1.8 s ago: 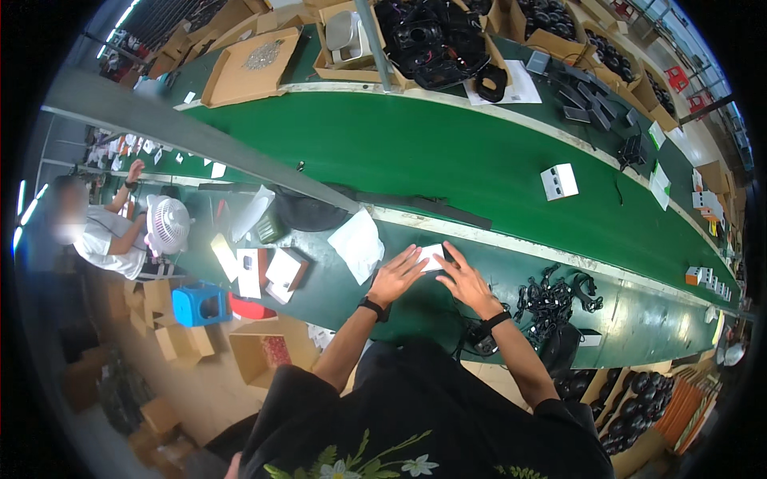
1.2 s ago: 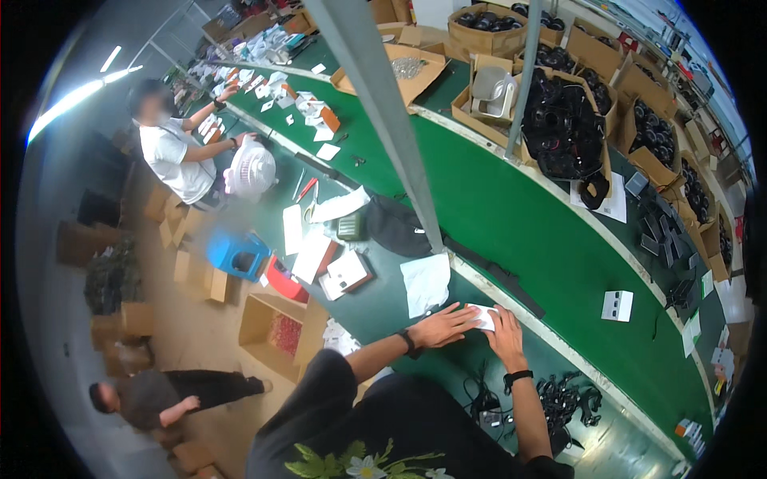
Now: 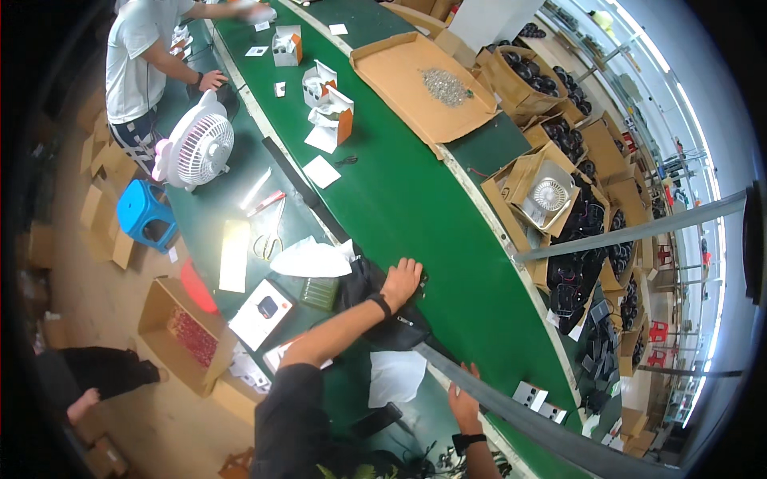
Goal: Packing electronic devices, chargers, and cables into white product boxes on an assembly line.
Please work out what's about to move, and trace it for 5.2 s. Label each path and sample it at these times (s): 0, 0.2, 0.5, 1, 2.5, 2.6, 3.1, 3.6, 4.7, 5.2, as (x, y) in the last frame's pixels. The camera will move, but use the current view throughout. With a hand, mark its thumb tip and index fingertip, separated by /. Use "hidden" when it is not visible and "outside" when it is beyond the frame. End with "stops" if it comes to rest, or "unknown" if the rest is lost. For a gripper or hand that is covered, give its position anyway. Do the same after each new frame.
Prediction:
white and orange product box: (332, 122) (332, 122) (332, 122) (332, 122) (332, 122) (332, 122) (420, 180) (492, 279) stops
coiled black cable: (423, 281) (435, 289) (453, 298) (484, 314) hidden hidden hidden hidden hidden (463, 415)
white paper leaflets: (321, 171) (321, 171) (321, 171) (321, 171) (365, 207) (365, 203) (402, 206) (387, 173) (321, 126) (296, 157)
left hand: (418, 278)/(414, 269) (439, 302)/(426, 280) (433, 314)/(433, 301) (482, 322)/(487, 313) (359, 227)/(353, 208) (360, 227)/(352, 208) (409, 231)/(402, 212) (376, 194)/(382, 173) (332, 144)/(318, 142) (349, 156)/(340, 149)
right hand: (455, 384)/(466, 365) (452, 402)/(462, 386) (448, 391)/(459, 378) (502, 304)/(484, 299) (461, 366)/(460, 367) (461, 365)/(459, 367) (466, 370)/(462, 380) (459, 386)/(456, 392) (471, 387)/(466, 392) (494, 390)/(485, 395)

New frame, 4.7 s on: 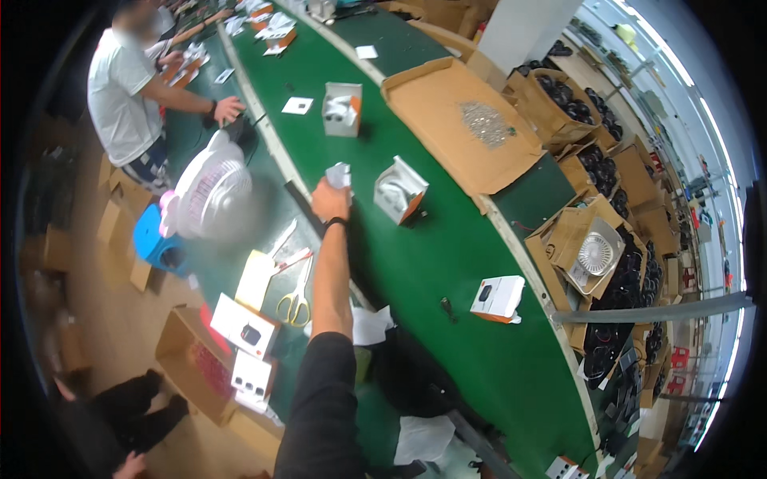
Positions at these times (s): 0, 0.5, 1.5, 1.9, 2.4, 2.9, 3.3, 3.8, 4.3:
coiled black cable: hidden (503, 453) outside outside outside outside outside outside outside
white paper leaflets: (338, 176) (343, 227) (269, 467) hidden hidden hidden hidden hidden hidden
left hand: (350, 187)/(335, 183) (375, 226)/(363, 215) (282, 458)/(272, 452) (278, 430)/(285, 433) (294, 462)/(298, 470) outside/(273, 470) outside outside outside
right hand: (494, 435)/(488, 439) (516, 440)/(507, 444) outside outside outside outside outside outside outside

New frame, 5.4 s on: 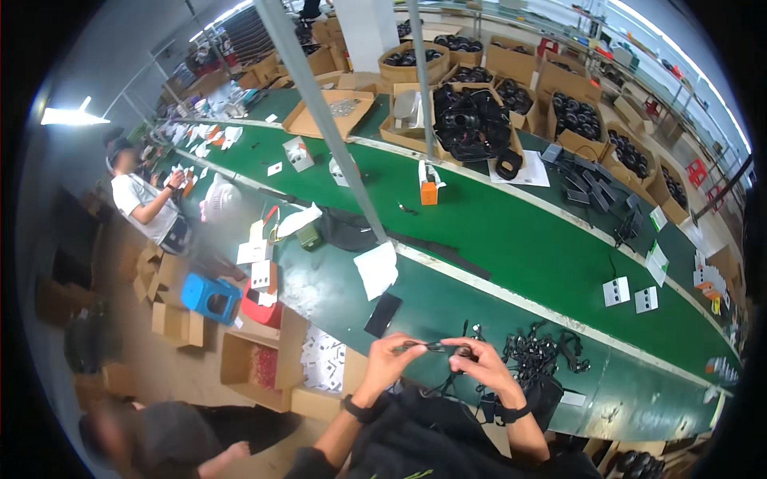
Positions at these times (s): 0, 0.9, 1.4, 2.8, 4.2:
white and orange product box: (428, 184) (428, 184) (446, 205) (433, 301) (438, 296)
coiled black cable: (434, 347) (513, 312) (510, 306) hidden (429, 294)
left hand: (424, 345)/(423, 342) (465, 211)/(437, 193) (450, 218)/(429, 193) (427, 304)/(427, 302) (428, 300)/(418, 291)
right hand: (455, 357)/(449, 345) (509, 316)/(515, 308) (506, 308)/(512, 301) (447, 310)/(447, 307) (437, 299)/(440, 294)

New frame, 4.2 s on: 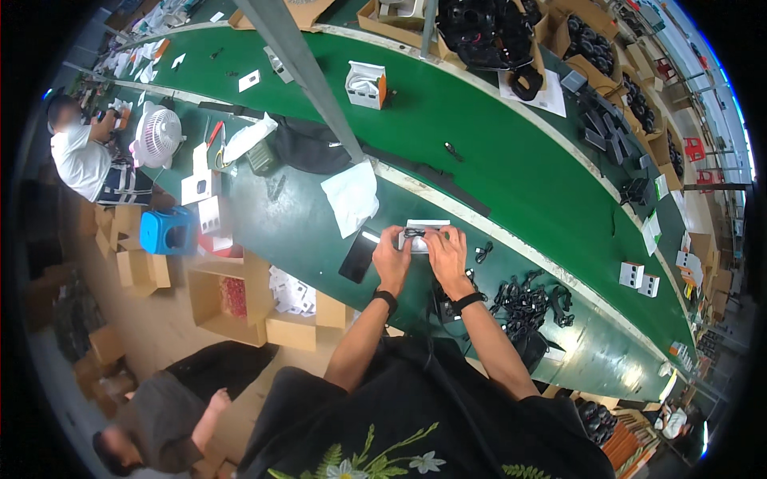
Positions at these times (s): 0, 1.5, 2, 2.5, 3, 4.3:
white and orange product box: (425, 236) (422, 233) (546, 191) (560, 200) stops
white and orange product box: (367, 85) (367, 85) (392, 109) (432, 232) (432, 238) (433, 244)
coiled black cable: (453, 151) (453, 151) (453, 151) (483, 177) (442, 244) hidden
left hand: (412, 240)/(401, 229) (411, 259)/(423, 236) (403, 122)/(377, 87) (438, 246)/(426, 214) (428, 241)/(426, 223) (426, 260)/(441, 243)
right hand: (426, 242)/(430, 236) (428, 254)/(428, 234) (546, 202)/(561, 193) (477, 189)/(483, 179) (439, 249)/(446, 241) (443, 262)/(444, 255)

